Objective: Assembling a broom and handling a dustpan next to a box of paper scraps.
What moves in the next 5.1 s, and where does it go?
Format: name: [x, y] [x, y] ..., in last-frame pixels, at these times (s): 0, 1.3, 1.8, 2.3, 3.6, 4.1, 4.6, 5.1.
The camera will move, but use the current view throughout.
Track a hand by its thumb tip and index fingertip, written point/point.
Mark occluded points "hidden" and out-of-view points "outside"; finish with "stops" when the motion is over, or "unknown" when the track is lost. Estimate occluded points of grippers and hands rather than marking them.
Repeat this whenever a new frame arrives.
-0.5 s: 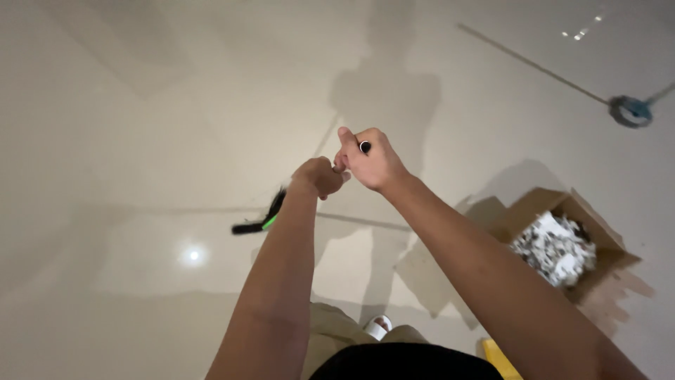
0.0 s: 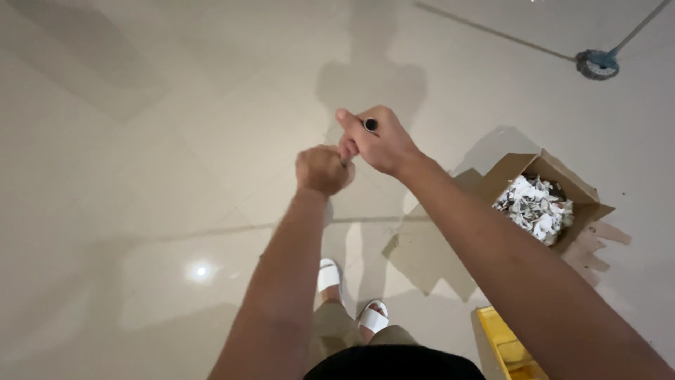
broom with green head and black bristles: [344, 164] [263, 180] [372, 235] [475, 233] [335, 124] [388, 221] [427, 304] [511, 295]
left hand: [341, 162]/[335, 168] [319, 149]/[308, 160] [430, 188]/[407, 187] [485, 190]/[465, 193] [383, 136]/[371, 141] [462, 192]/[435, 192] [522, 258]/[500, 246] [532, 248]/[512, 240]
right hand: [339, 111]/[360, 152] [311, 104]/[326, 134] [455, 148]/[469, 178] [545, 144]/[547, 184] [394, 88]/[394, 118] [491, 148]/[483, 183] [576, 224]/[563, 256] [615, 211]/[599, 252]

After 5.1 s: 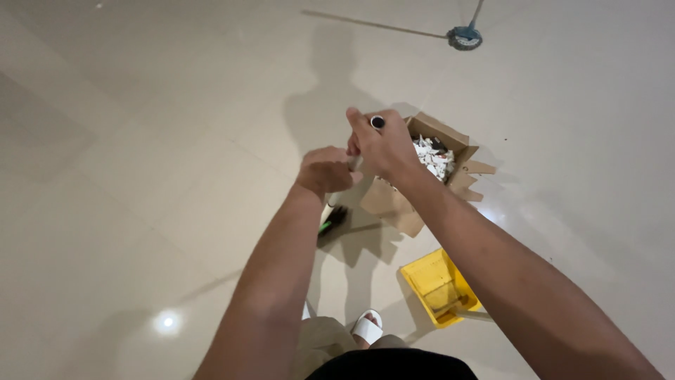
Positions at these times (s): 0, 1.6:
broom with green head and black bristles: [330, 213] [274, 250]
left hand: [357, 175]/[345, 174] [365, 207]/[356, 207]
right hand: [348, 109]/[357, 148] [361, 160]/[362, 191]

